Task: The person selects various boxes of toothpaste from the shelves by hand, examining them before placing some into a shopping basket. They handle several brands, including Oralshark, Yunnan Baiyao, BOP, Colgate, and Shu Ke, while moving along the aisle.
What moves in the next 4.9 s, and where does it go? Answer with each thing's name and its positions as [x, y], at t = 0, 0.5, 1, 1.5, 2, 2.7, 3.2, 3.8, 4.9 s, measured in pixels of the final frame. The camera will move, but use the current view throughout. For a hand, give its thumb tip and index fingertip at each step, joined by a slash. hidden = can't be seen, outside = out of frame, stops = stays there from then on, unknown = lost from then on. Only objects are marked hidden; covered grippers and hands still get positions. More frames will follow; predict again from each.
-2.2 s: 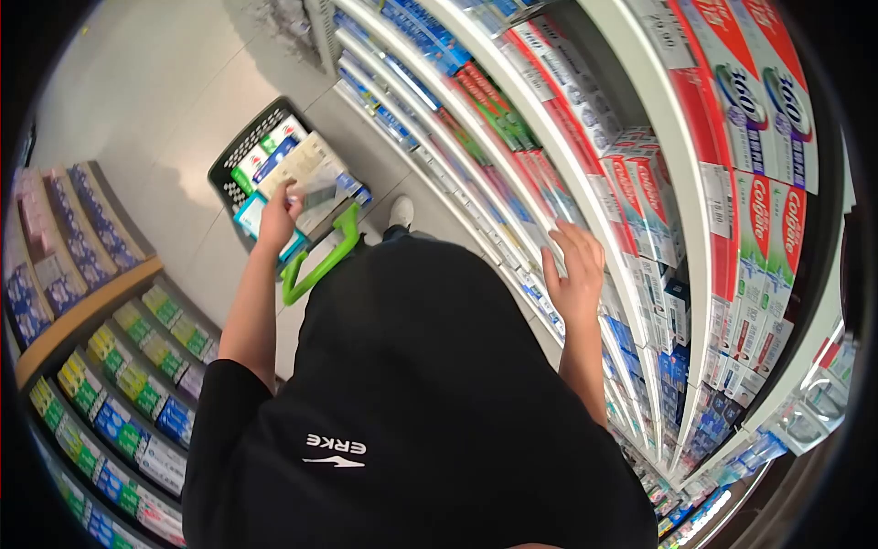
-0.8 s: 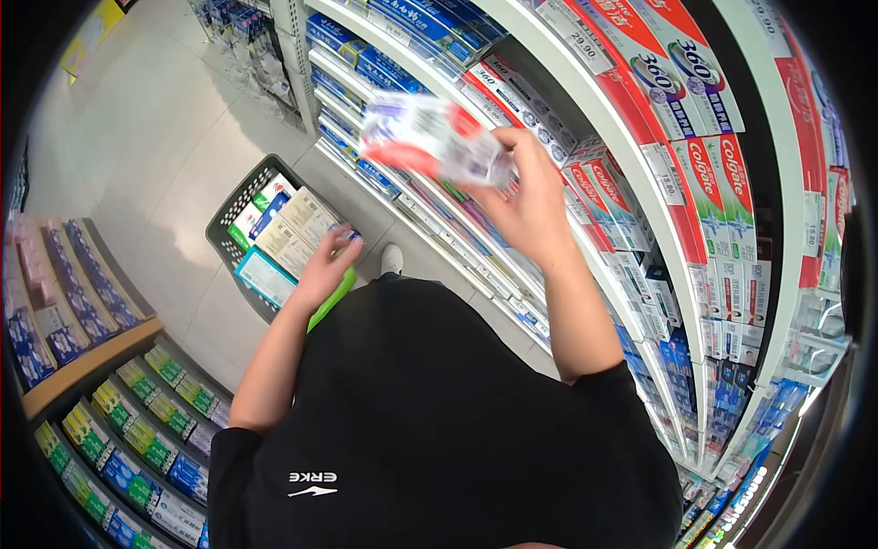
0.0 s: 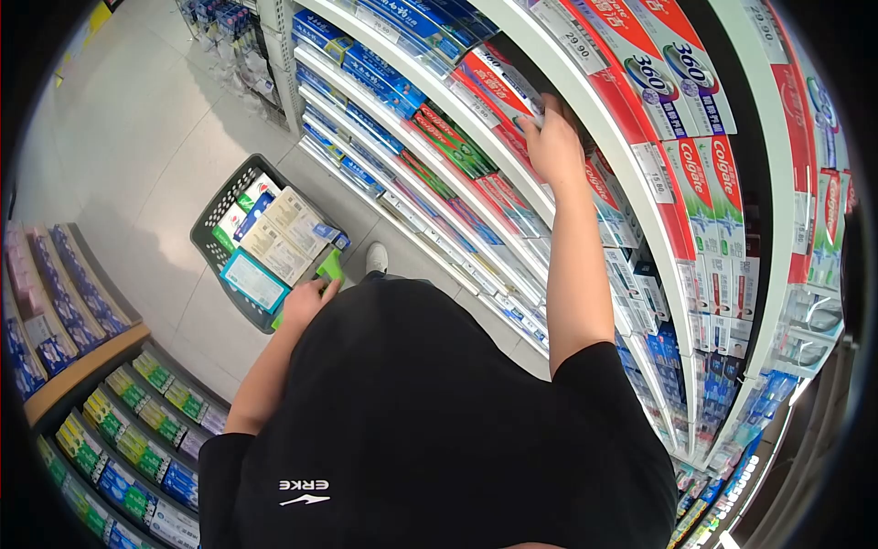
red and white Colgate 360 toothpaste box: [502, 91] [503, 90] [516, 104] [516, 104] [516, 104] [516, 104] [516, 104] [516, 104] [377, 179]
left hand: [338, 283]/[325, 295] [338, 283]/[326, 295] [295, 273]/[305, 285] [247, 346]/[255, 357] [305, 296]/[303, 305] [303, 301]/[299, 313] [300, 304]/[297, 316] [298, 303]/[296, 316] [319, 288]/[293, 254]
right hand: [522, 118]/[547, 100] [513, 122]/[540, 99] [500, 163]/[500, 152] [483, 312]/[486, 309] [470, 293]/[472, 286] [468, 315]/[472, 312] [453, 292]/[456, 288] [456, 289]/[458, 281] [400, 225]/[422, 188]

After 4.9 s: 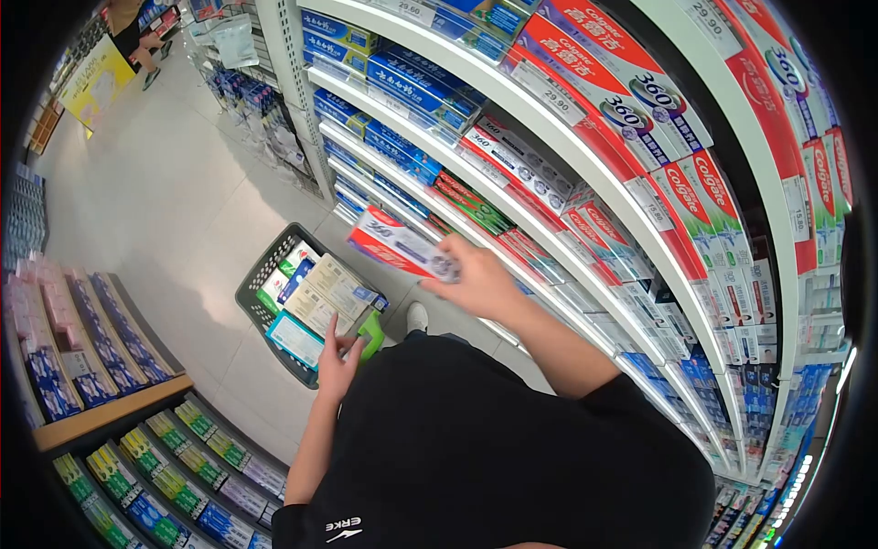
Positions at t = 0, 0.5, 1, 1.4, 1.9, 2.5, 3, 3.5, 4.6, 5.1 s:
red and white Colgate 360 toothpaste box: [403, 247] [360, 264] [330, 315] [354, 320] [362, 317] stops
red and pale teal Colgate toothpaste box: hidden hidden [610, 226] [610, 226] [610, 226] [610, 226] [614, 234] [485, 277] [347, 328] [357, 320]
left hand: [360, 345]/[335, 315] [397, 312]/[357, 273] [323, 312]/[330, 315] [346, 313]/[353, 316] [352, 310]/[360, 316] [338, 330]/[342, 338] [338, 339]/[342, 347] [381, 326]/[377, 319] [336, 319]/[346, 321] [349, 309]/[359, 324]
right hand: [426, 286]/[442, 252] [363, 277]/[376, 268] [468, 310]/[468, 313] [510, 345]/[510, 349] [515, 347]/[514, 350] [622, 270]/[648, 251] [626, 265]/[649, 255] [506, 312]/[525, 289] [500, 381]/[508, 372] [496, 449]/[502, 440]

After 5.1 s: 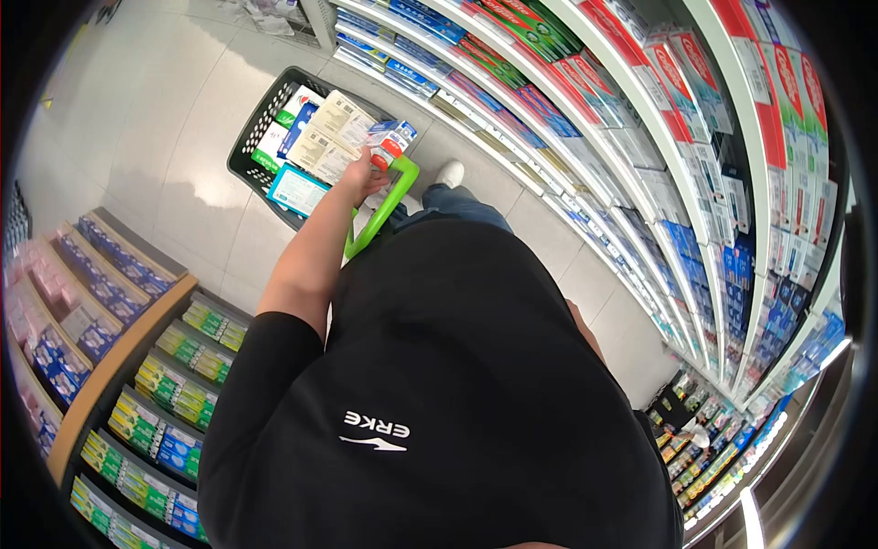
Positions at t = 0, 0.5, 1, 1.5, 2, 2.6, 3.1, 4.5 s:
dark wheeled shopping basket with green handle: [316, 148] [329, 155] [348, 174] [356, 176] [351, 169] [415, 195] [472, 221] [538, 303]
red and pale teal Colgate toothpaste box: [379, 158] [531, 265] stops
white and teal BOP toothpaste box: hidden hidden hidden hidden [705, 169] [705, 169] [705, 169] [641, 347]
left hand: [367, 146]/[379, 163] [415, 200]/[388, 203] [399, 195]/[379, 194] [379, 190]/[366, 186] [362, 200]/[357, 206] [465, 227]/[447, 229] [526, 268]/[510, 268] [631, 336]/[625, 315]
right hand: [544, 308]/[548, 298] [528, 319]/[530, 313] [499, 393]/[501, 391] [486, 396]/[483, 394] [546, 374]/[541, 374] [690, 273]/[698, 266] [732, 237]/[748, 228] [650, 338]/[657, 337]

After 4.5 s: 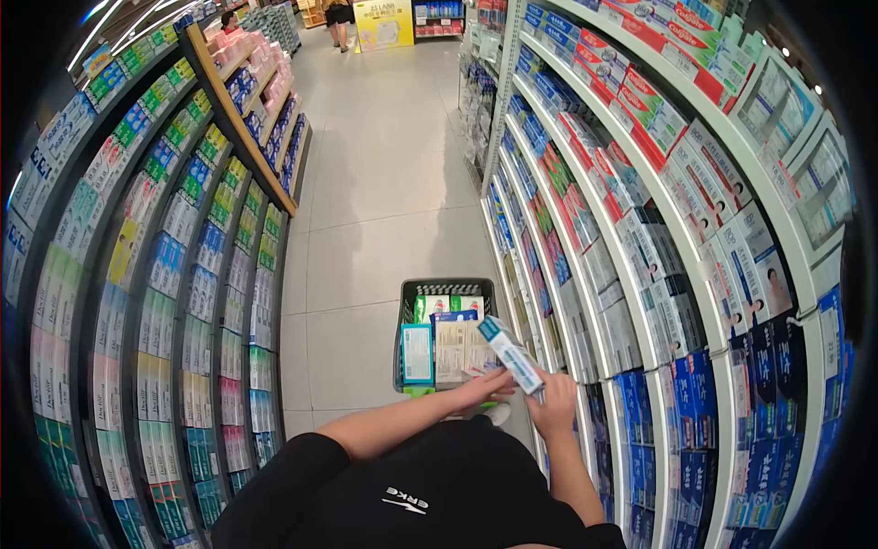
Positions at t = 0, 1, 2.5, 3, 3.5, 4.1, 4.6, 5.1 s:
dark wheeled shopping basket with green handle: [447, 336] [447, 336] [499, 441] [497, 470] [498, 477] [496, 479] [489, 477] [485, 477]
white and teal BOP toothpaste box: [510, 357] [467, 384] [475, 482] stops
left hand: [510, 374]/[518, 374] [465, 369]/[467, 385] [483, 474]/[479, 452] [494, 505]/[472, 506] [491, 521]/[470, 521] stops
right hand: [533, 393]/[540, 372] outside [584, 541]/[588, 534] [684, 497]/[711, 484] [685, 491]/[722, 473] [684, 490]/[717, 467] [700, 444]/[725, 426] [705, 435]/[724, 418]

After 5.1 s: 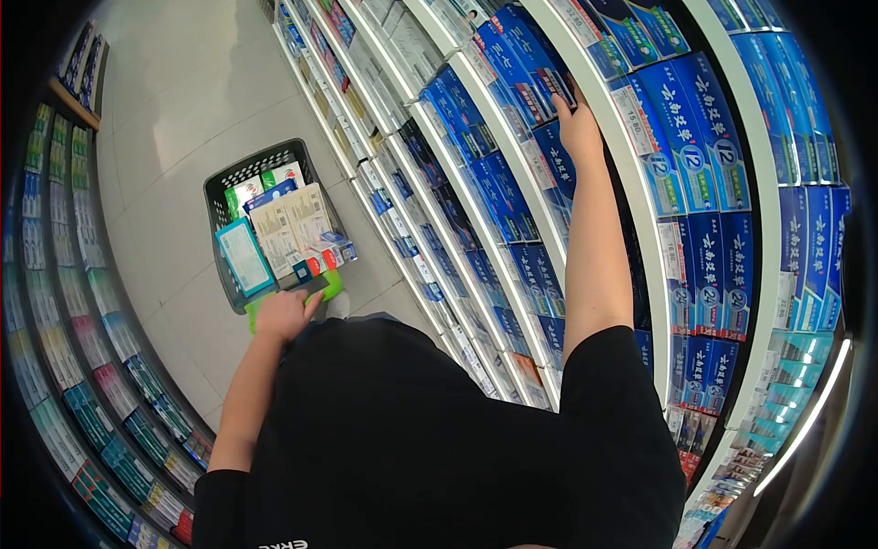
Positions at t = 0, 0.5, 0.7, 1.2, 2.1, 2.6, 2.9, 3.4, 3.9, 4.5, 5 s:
dark wheeled shopping basket with green handle: [276, 226] [275, 222] [276, 224] [277, 220] [292, 223] [290, 234] [290, 234] [290, 234] [313, 234] [316, 231] [290, 250]
blue Yunnan Baiyao toothpaste box: hidden hidden hidden hidden [523, 181] [341, 287] [251, 264] [279, 279] [296, 289] stops
left hand: [321, 296]/[302, 309] [320, 293]/[300, 306] [320, 295]/[301, 307] [320, 291]/[299, 304] [322, 287]/[307, 291] [301, 279]/[306, 276] [243, 266]/[234, 271] [285, 273]/[274, 278] [290, 283]/[282, 302] [286, 283]/[278, 292] [304, 310]/[284, 314]
right hand: [556, 95]/[575, 79] [556, 96]/[579, 84] [556, 96]/[578, 89] [556, 96]/[578, 87] [531, 215]/[561, 180] [373, 305]/[372, 245] [423, 291]/[429, 267] [448, 339]/[450, 330] [451, 350]/[453, 343] [422, 347]/[424, 336] [316, 314]/[304, 287]

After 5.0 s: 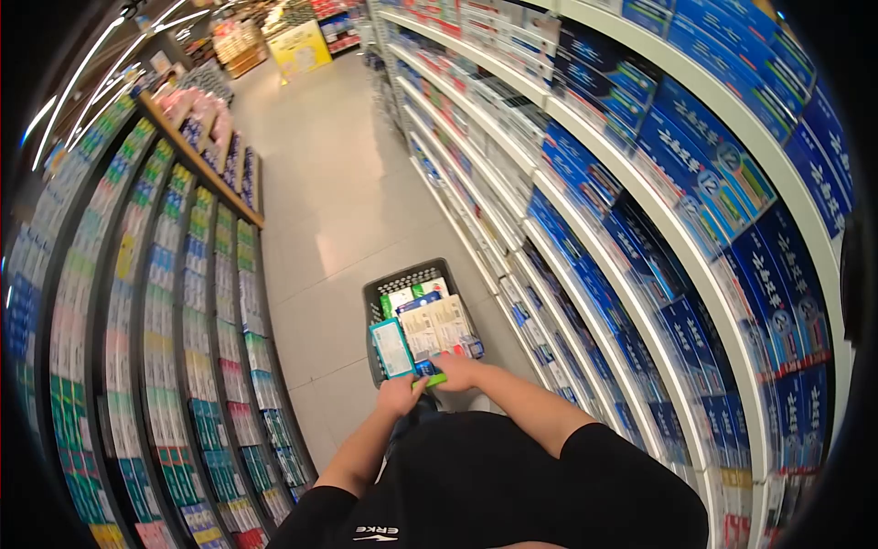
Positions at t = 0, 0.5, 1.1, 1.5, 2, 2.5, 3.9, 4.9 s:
dark wheeled shopping basket with green handle: [417, 327] [409, 348] [409, 401] [421, 435] [460, 480] [489, 513] outside outside
left hand: [428, 381]/[413, 385] [445, 416]/[424, 412] [445, 459]/[441, 453] [451, 485]/[445, 477] [475, 511]/[471, 505] [523, 539]/[518, 522] outside outside
right hand: [437, 385]/[432, 365] [449, 409]/[455, 400] [466, 450]/[469, 442] [470, 478]/[476, 466] [505, 496]/[502, 487] [549, 493]/[544, 490] outside outside

